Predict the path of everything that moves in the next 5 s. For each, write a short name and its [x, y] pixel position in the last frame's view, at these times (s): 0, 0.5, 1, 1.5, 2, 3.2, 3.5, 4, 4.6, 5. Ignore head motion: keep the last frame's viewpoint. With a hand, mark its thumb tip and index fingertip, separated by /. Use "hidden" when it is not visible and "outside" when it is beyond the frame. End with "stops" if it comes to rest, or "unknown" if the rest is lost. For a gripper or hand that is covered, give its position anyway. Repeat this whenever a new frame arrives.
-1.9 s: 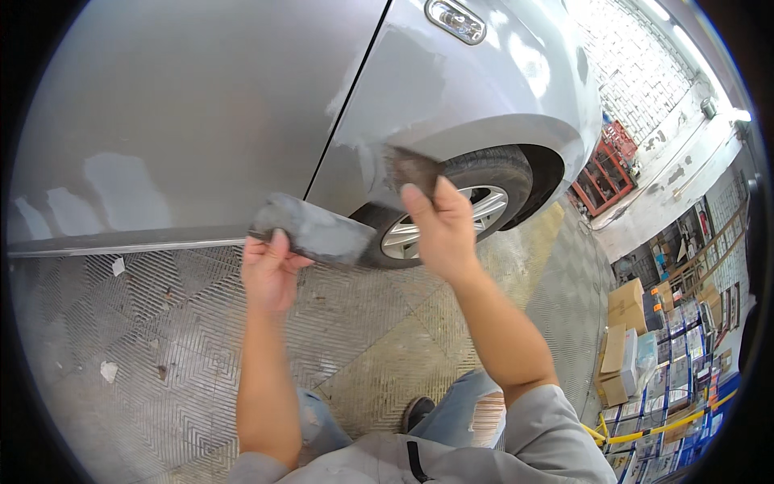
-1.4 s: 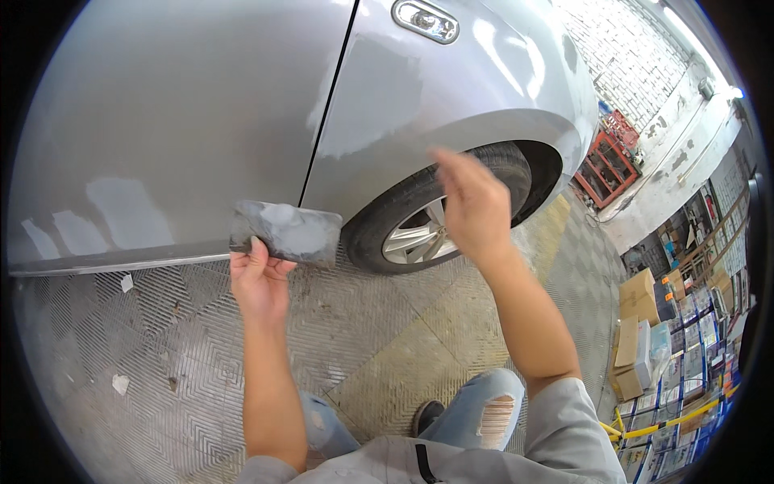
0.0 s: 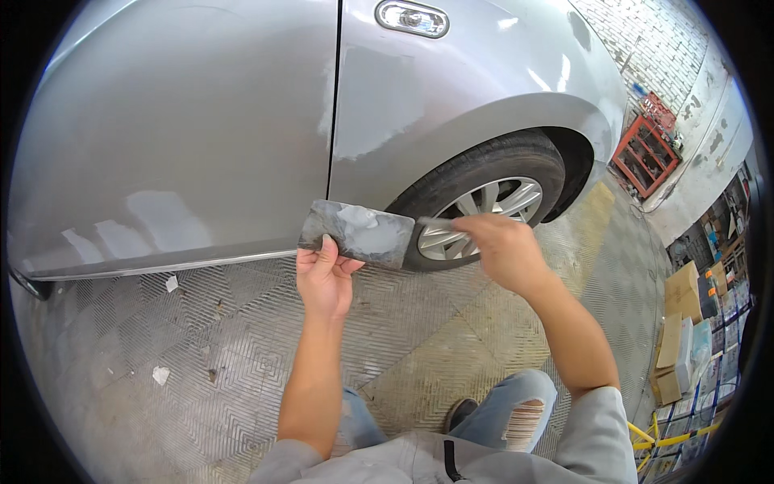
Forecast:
metal plate with gray putty: [357, 234] [421, 265] [434, 268] [398, 240] [438, 274] [490, 348] [488, 348] [485, 346] [480, 329] [448, 271]
stained metal putty spreader: [440, 224] [467, 245] [508, 241] [467, 238] [512, 110] [420, 6] outside [421, 12] outside [496, 224]
left hand: [330, 238]/[333, 224] [403, 262]/[403, 251] [412, 266]/[410, 255] [381, 239]/[385, 230] [431, 278]/[430, 263] [485, 345]/[494, 336] [484, 344]/[493, 334] [482, 342]/[488, 332] [472, 325]/[477, 313] [416, 264]/[421, 246]
right hand: [473, 236]/[461, 221] [479, 269]/[473, 262] [515, 242]/[513, 230] [486, 258]/[467, 244] [525, 139]/[514, 120] [444, 17]/outside [440, 13]/outside [430, 27]/outside [503, 25]/outside [507, 241]/[493, 231]

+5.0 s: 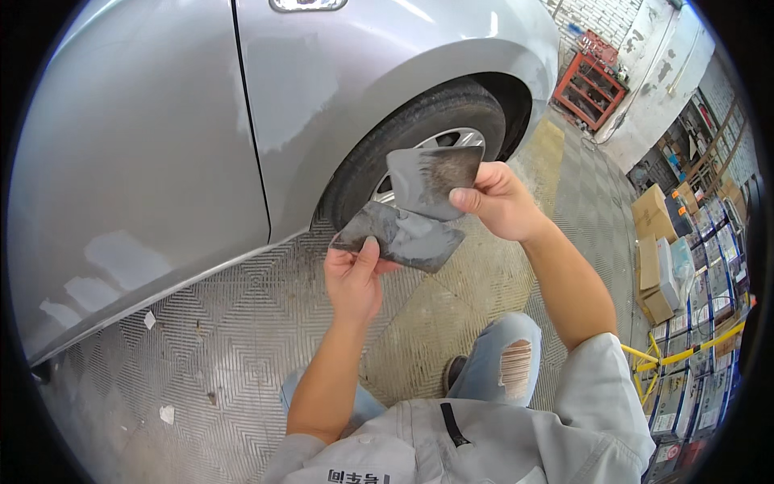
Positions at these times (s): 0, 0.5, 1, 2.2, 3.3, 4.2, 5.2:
metal plate with gray putty: [398, 237] [399, 239] [419, 259] [409, 235] [494, 175] [491, 135] [508, 175]
stained metal putty spreader: [434, 180] outside outside [515, 152] [541, 192] [531, 144] outside
left hand: [364, 237]/[365, 218] [377, 238]/[377, 224] [399, 254]/[401, 246] [385, 236]/[386, 223] [484, 169]/[473, 156] [488, 135]/[484, 131] [506, 177]/[508, 166]
right hand: [448, 195]/[432, 188] outside outside [523, 158]/[516, 141] [550, 191]/[542, 183] [546, 162]/[533, 150] outside

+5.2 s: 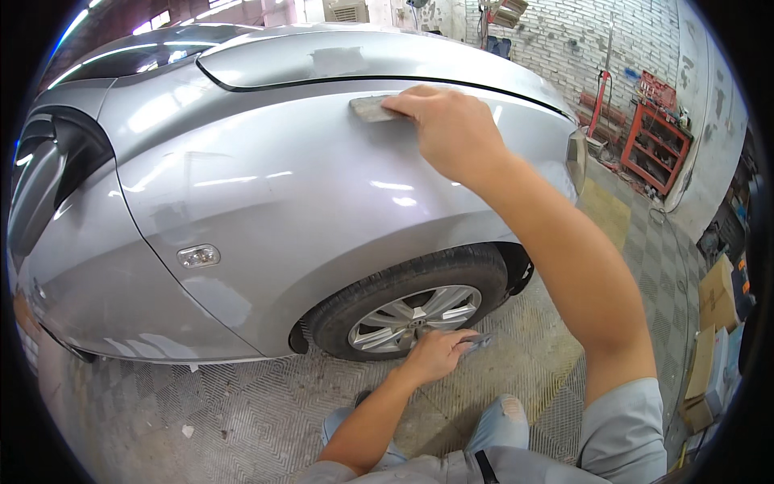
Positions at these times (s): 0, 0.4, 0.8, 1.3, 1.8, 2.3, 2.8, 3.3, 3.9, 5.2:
metal plate with gray putty: [473, 342] [474, 346] [465, 348] [466, 351] [463, 348] [444, 310] [429, 311] [450, 330] [459, 337] [453, 337]
stained metal putty spreader: [387, 108] [391, 102] [408, 111] [408, 157] [390, 111] [461, 151] [477, 296] [510, 362] [468, 104] [389, 96]
left hand: [468, 345]/[477, 332] [468, 348]/[476, 336] [462, 350]/[469, 339] [461, 352]/[469, 340] [459, 351]/[468, 339] [431, 316]/[432, 300] [408, 306]/[409, 293] [432, 327]/[433, 314] [440, 334]/[441, 322] [432, 335]/[433, 325]
right hand: [416, 120]/[395, 109] [426, 121]/[401, 104] [449, 132]/[421, 109] [438, 163]/[413, 146] [419, 123]/[390, 104] [495, 183]/[482, 156] [493, 313]/[489, 310] [510, 344]/[494, 346] [497, 129]/[483, 108] [421, 94]/[381, 84]

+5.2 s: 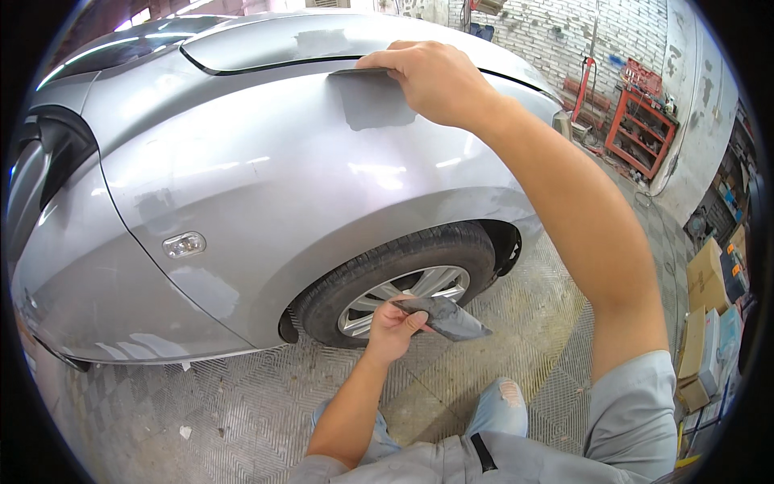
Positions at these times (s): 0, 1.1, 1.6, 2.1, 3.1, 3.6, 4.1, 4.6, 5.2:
metal plate with gray putty: [444, 317] [441, 316] [430, 289] [409, 283] [414, 292] [407, 287] [385, 285] stops
stained metal putty spreader: [373, 76] [390, 141] [524, 239] [484, 269] [399, 117] [458, 250] [385, 67] [374, 69] [374, 127]
left hand: [423, 316]/[423, 306] [420, 315]/[421, 301] [402, 289]/[404, 274] [379, 285]/[381, 268] [385, 291]/[389, 277] [379, 290]/[379, 272] [353, 292]/[354, 271] [355, 289]/[361, 271] [360, 292]/[361, 272]
right hand: [405, 73]/[365, 65] [430, 158]/[391, 146] [530, 246]/[526, 225] [510, 272]/[501, 261] [433, 126]/[409, 111] [473, 269]/[457, 252] [419, 72]/[393, 61] [413, 72]/[373, 61] [419, 126]/[375, 122]

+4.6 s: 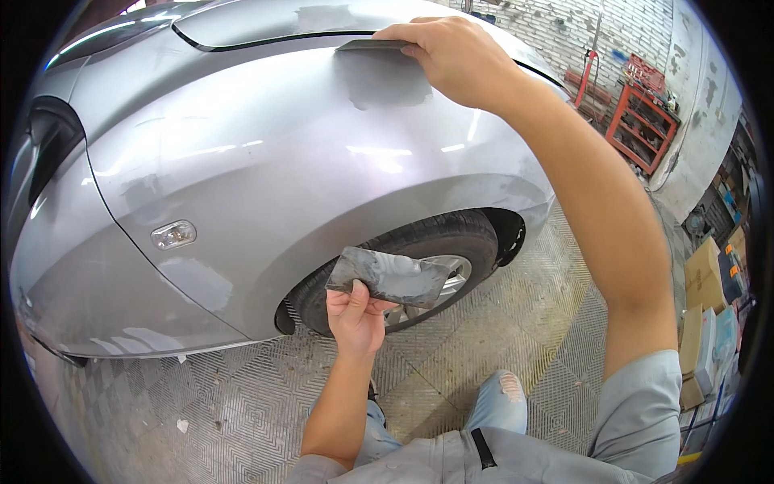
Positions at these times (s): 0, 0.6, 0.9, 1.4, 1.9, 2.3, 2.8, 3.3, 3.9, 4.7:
metal plate with gray putty: [388, 277] [393, 279] [399, 279] [453, 288] [450, 277] [419, 264] [448, 323] [446, 328] [446, 326] [457, 327]
stained metal putty spreader: [380, 46] [379, 107] [443, 128] [514, 255] [490, 282] [483, 269] [504, 153] [509, 166] [515, 196] [534, 158]
left hand: [356, 280]/[362, 260] [361, 283]/[362, 262] [372, 282]/[374, 263] [430, 282]/[431, 271] [441, 283]/[445, 285] [411, 272]/[407, 262] [444, 323]/[452, 314] [442, 327]/[448, 315] [441, 327]/[448, 318] [450, 324]/[446, 314]
right hand: [422, 51]/[379, 39] [428, 107]/[380, 101] [476, 147]/[451, 123] [517, 275]/[510, 262] [507, 299]/[488, 284] [501, 287]/[494, 273] [523, 176]/[512, 154] [526, 184]/[517, 163] [535, 204]/[528, 183] [539, 180]/[540, 159]

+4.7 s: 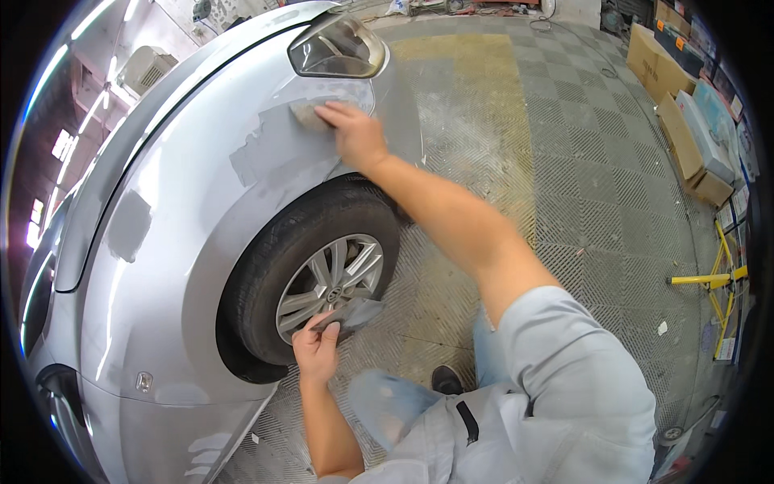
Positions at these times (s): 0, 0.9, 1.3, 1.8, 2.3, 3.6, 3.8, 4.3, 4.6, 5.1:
metal plate with gray putty: [348, 316] [386, 277] [396, 280] [414, 280] [402, 285] [357, 216] [354, 218] [338, 230] [333, 241] [339, 232]
stained metal putty spreader: [314, 114] [334, 118] [332, 158] [349, 155] [355, 144] [405, 177] [386, 191] [389, 117] [373, 159] [374, 158]
left hand: [335, 321]/[333, 311] [369, 282]/[372, 274] [380, 281]/[377, 278] [409, 280]/[408, 275] [396, 282]/[395, 277] [335, 224]/[336, 219] [341, 226]/[340, 221] [325, 247]/[321, 240] [318, 258]/[313, 250] [321, 248]/[314, 240]
right hand: [338, 125]/[320, 109] [361, 128]/[343, 112] [357, 159]/[333, 144] [369, 157]/[351, 142] [377, 146]/[359, 129] [432, 179]/[415, 173] [409, 198]/[388, 196] [389, 122]/[379, 112] [382, 158]/[375, 142] [382, 156]/[379, 145]

